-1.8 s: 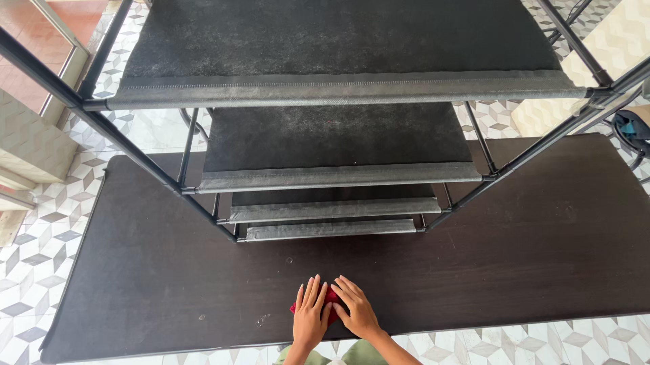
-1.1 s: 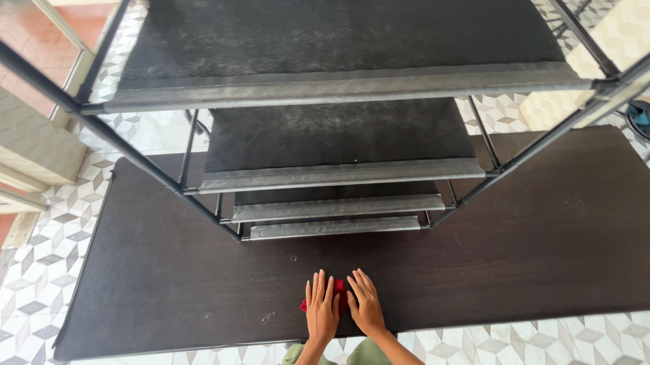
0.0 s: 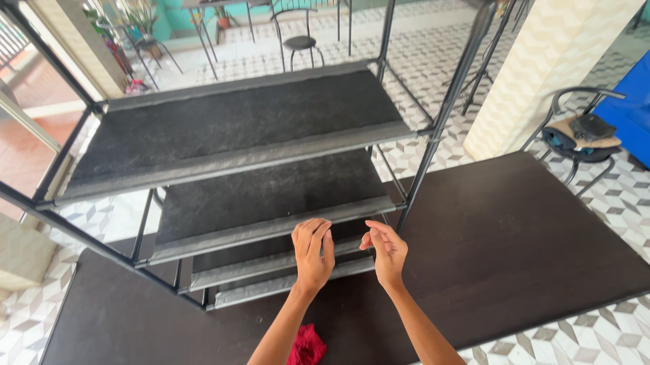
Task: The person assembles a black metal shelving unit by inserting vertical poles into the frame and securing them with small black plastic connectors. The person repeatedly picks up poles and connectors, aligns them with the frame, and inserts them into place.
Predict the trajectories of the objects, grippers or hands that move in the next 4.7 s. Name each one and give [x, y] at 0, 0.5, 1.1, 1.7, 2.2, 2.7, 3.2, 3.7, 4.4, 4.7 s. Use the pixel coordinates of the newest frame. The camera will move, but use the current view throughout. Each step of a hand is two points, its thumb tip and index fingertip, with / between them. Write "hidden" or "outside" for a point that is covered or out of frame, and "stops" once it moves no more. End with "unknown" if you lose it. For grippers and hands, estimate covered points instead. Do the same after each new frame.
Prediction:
short black metal rod: hidden outside outside outside outside outside [406, 7] [405, 4] [411, 13] [419, 4]
left hand: [328, 231]/[329, 224] [361, 167]/[365, 161] [426, 41]/[424, 30] outside/[437, 2] outside/[416, 2] outside outside outside/[405, 3] outside/[413, 6] outside
right hand: [373, 230]/[367, 222] [412, 172]/[406, 163] [472, 49]/[494, 21] [478, 9]/[465, 2] [457, 27]/[460, 13] [457, 31]/[462, 18] [455, 30]/[455, 20] stops

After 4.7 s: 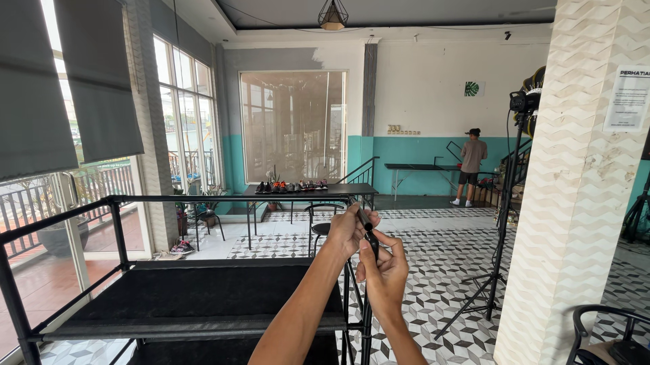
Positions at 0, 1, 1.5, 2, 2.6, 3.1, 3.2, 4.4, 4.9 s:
short black metal rod: [362, 216] [359, 209] [356, 213] [370, 217] [382, 235] [253, 325] [224, 347] outside outside
left hand: [356, 203]/[367, 211] [336, 216]/[336, 210] [348, 188]/[353, 196] [343, 185]/[351, 198] [310, 211]/[316, 211] outside/[241, 346] outside outside outside
right hand: [363, 246]/[370, 235] [356, 235]/[362, 205] [349, 208]/[347, 207] [366, 211]/[361, 210] [369, 247]/[368, 235] [256, 357]/[242, 311] outside/[206, 339] outside outside

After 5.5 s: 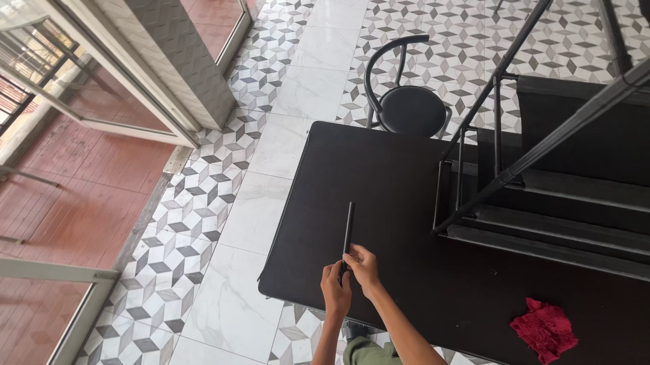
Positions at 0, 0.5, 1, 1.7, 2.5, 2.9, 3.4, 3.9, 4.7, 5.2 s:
short black metal rod: [347, 239] [327, 226] [323, 228] [329, 223] stops
left hand: [346, 272]/[343, 261] [323, 258]/[317, 248] [320, 256]/[309, 245] [316, 251]/[308, 241] [497, 69]/[507, 56] outside outside outside outside outside
right hand: [345, 254]/[346, 246] [326, 243]/[333, 241] [320, 244]/[327, 239] [348, 240]/[353, 232] [585, 113]/[590, 98] outside outside outside outside outside

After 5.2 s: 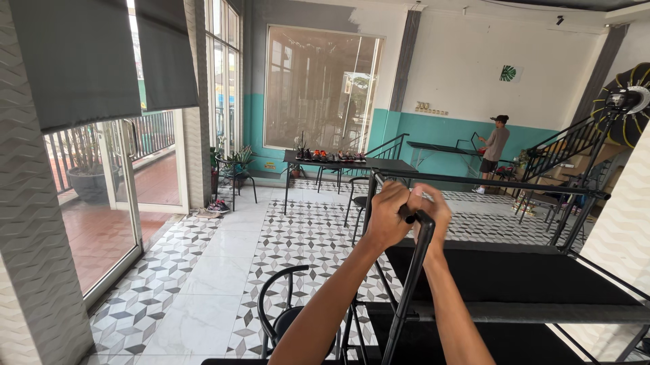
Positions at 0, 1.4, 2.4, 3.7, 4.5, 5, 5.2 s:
short black metal rod: [394, 200] [346, 220] outside outside outside outside outside
left hand: [417, 194]/[405, 206] [341, 206]/[348, 232] outside outside outside stops
right hand: [417, 193]/[418, 192] [369, 199]/[380, 187] outside outside outside outside outside

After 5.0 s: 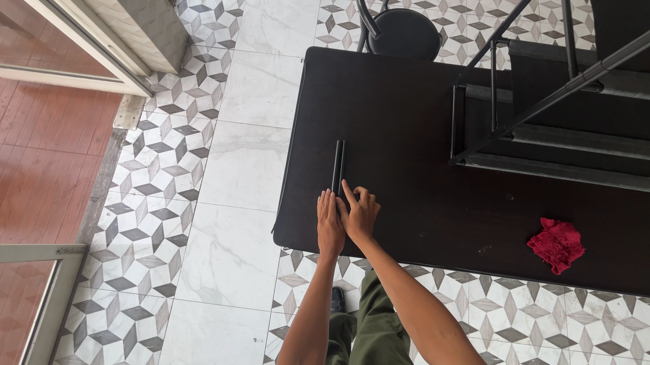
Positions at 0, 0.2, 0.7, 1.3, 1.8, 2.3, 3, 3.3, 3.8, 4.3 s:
short black metal rod: [335, 172] [336, 173] [342, 160] stops
short black metal rod: [341, 173] [341, 174] [350, 164] stops
left hand: [336, 210]/[331, 194] [334, 210]/[331, 194] [334, 211]/[332, 195] [342, 184]/[336, 168] [545, 48]/[555, 21] outside outside outside outside unknown
right hand: [338, 201]/[343, 184] [338, 201]/[344, 184] [340, 204]/[354, 185] [406, 163]/[398, 154] outside outside outside outside outside outside

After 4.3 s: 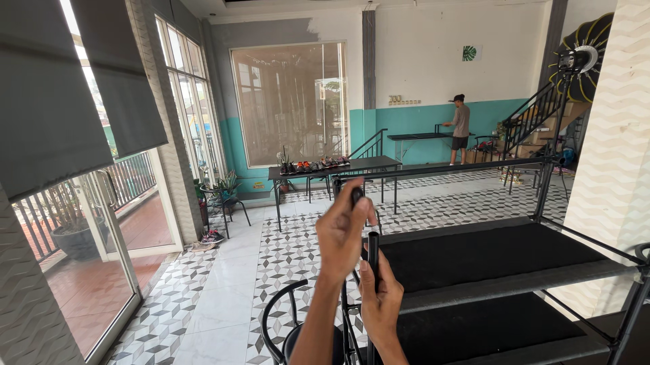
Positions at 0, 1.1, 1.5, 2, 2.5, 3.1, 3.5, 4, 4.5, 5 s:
small black plastic elbow connector: [357, 195] [269, 321] outside outside outside outside outside outside hidden hidden
left hand: [368, 206]/[366, 181] [268, 330]/[274, 315] outside outside outside outside outside outside outside outside
right hand: [363, 267]/[368, 246] [274, 359]/[280, 337] outside outside outside outside outside outside outside outside

